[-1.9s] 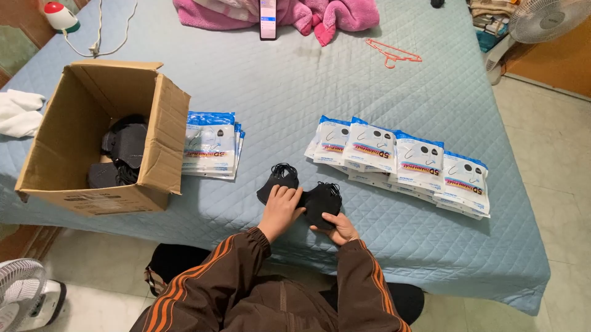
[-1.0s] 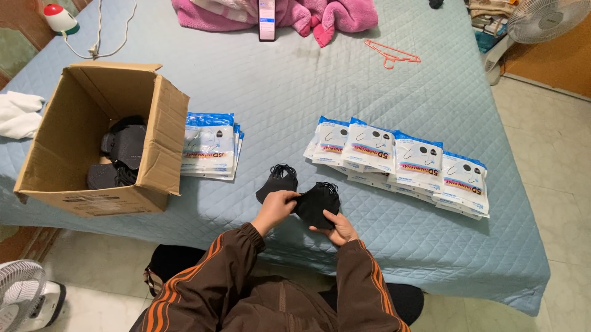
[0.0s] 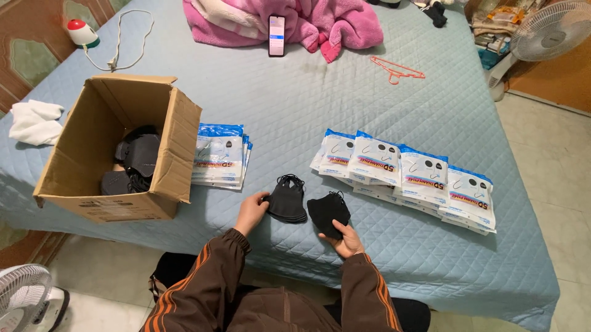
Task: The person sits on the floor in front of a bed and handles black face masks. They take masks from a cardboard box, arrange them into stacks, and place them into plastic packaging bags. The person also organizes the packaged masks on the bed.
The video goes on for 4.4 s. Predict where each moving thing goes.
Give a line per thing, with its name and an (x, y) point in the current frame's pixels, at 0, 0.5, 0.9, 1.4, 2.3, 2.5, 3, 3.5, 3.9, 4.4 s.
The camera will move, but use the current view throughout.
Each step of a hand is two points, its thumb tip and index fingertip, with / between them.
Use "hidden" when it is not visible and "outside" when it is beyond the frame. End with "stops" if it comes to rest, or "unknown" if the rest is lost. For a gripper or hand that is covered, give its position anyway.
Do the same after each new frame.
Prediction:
black face mask: hidden hidden hidden hidden hidden hidden hidden hidden (313, 209) (288, 202)
left hand: (268, 203)/(269, 193) (286, 223)/(276, 185) (286, 221)/(276, 184) (287, 222)/(278, 186) (288, 222)/(280, 188) (288, 222)/(280, 187) (288, 210)/(279, 186) (308, 221)/(307, 204) (298, 208)/(301, 205) (272, 205)/(274, 196)
right hand: (333, 219)/(328, 214) (332, 219)/(326, 216) (331, 220)/(323, 216) (330, 220)/(322, 212) (321, 218)/(313, 213) (321, 218)/(314, 212) (330, 223)/(325, 213) (328, 227)/(324, 214) (329, 225)/(324, 217) (334, 220)/(330, 211)

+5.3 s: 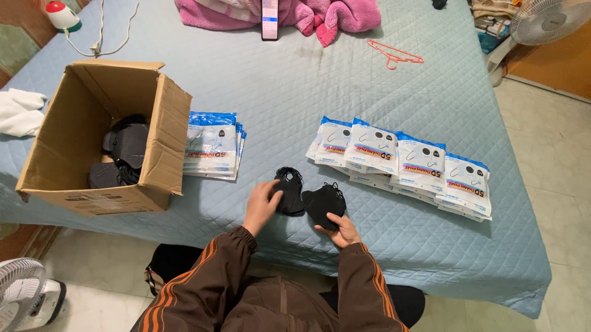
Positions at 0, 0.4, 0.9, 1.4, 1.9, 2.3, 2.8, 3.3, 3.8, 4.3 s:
black face mask: hidden hidden (319, 198) (305, 178) (284, 190) (284, 192) (284, 189) (284, 189) (284, 189) hidden
black face mask: hidden hidden hidden hidden hidden hidden hidden hidden (319, 199) (287, 182)
left hand: (281, 191)/(278, 180) (307, 206)/(302, 191) (304, 207)/(309, 201) (287, 187)/(291, 173) (266, 196)/(269, 183) (268, 198)/(267, 187) (295, 198)/(288, 183) (309, 209)/(307, 192) (303, 205)/(307, 197) (271, 190)/(270, 177)

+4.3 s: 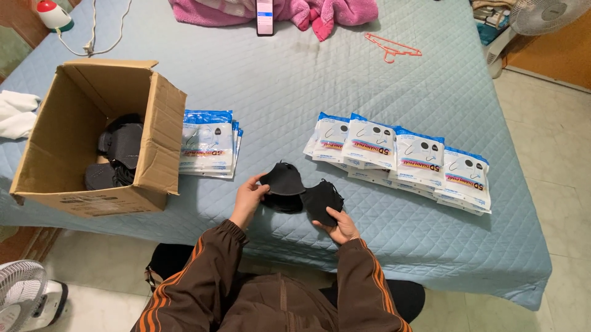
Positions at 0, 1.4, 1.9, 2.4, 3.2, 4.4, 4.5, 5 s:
black face mask: hidden hidden hidden (316, 198) (283, 187) stops
left hand: (269, 187)/(267, 174) (293, 194)/(290, 179) (304, 205)/(306, 189) (299, 200)/(303, 190) (266, 194)/(266, 181) (285, 212)/(274, 172) (286, 212)/(274, 172) (311, 207)/(303, 181)

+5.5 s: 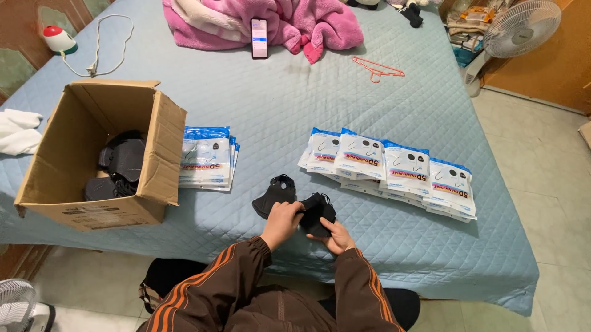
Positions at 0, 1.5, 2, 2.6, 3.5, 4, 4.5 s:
black face mask: (313, 207) (276, 195) (276, 195) (276, 195) hidden hidden hidden
black face mask: hidden hidden hidden (312, 204) (279, 198) (278, 199) (275, 191)
left hand: (302, 214)/(302, 211) (263, 195)/(257, 185) (303, 214)/(299, 199) (302, 214)/(304, 205) (265, 205)/(262, 193) (265, 205)/(257, 191) (303, 214)/(298, 196)

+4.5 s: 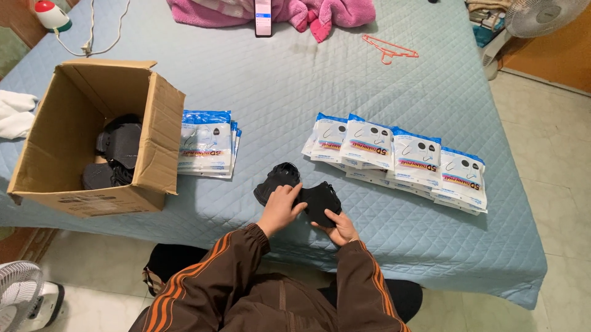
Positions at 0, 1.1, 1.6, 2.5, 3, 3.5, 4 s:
black face mask: hidden (311, 191) (280, 184) (279, 182) (279, 182) (279, 182) hidden
black face mask: hidden hidden hidden hidden hidden (315, 196) (282, 185)
left hand: (306, 204)/(301, 186) (294, 191)/(301, 181) (265, 191)/(266, 177) (303, 196)/(296, 182) (306, 203)/(313, 192) (296, 194)/(302, 186) (267, 188)/(265, 179)

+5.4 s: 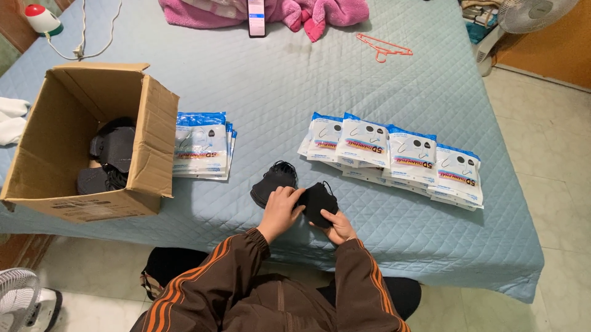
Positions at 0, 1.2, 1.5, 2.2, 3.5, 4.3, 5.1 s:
left hand: (303, 206)/(303, 190) (260, 190)/(262, 180) (260, 189)/(259, 180) (304, 204)/(300, 189) (261, 191)/(260, 179) (302, 205)/(298, 191) (274, 174)/(275, 163)

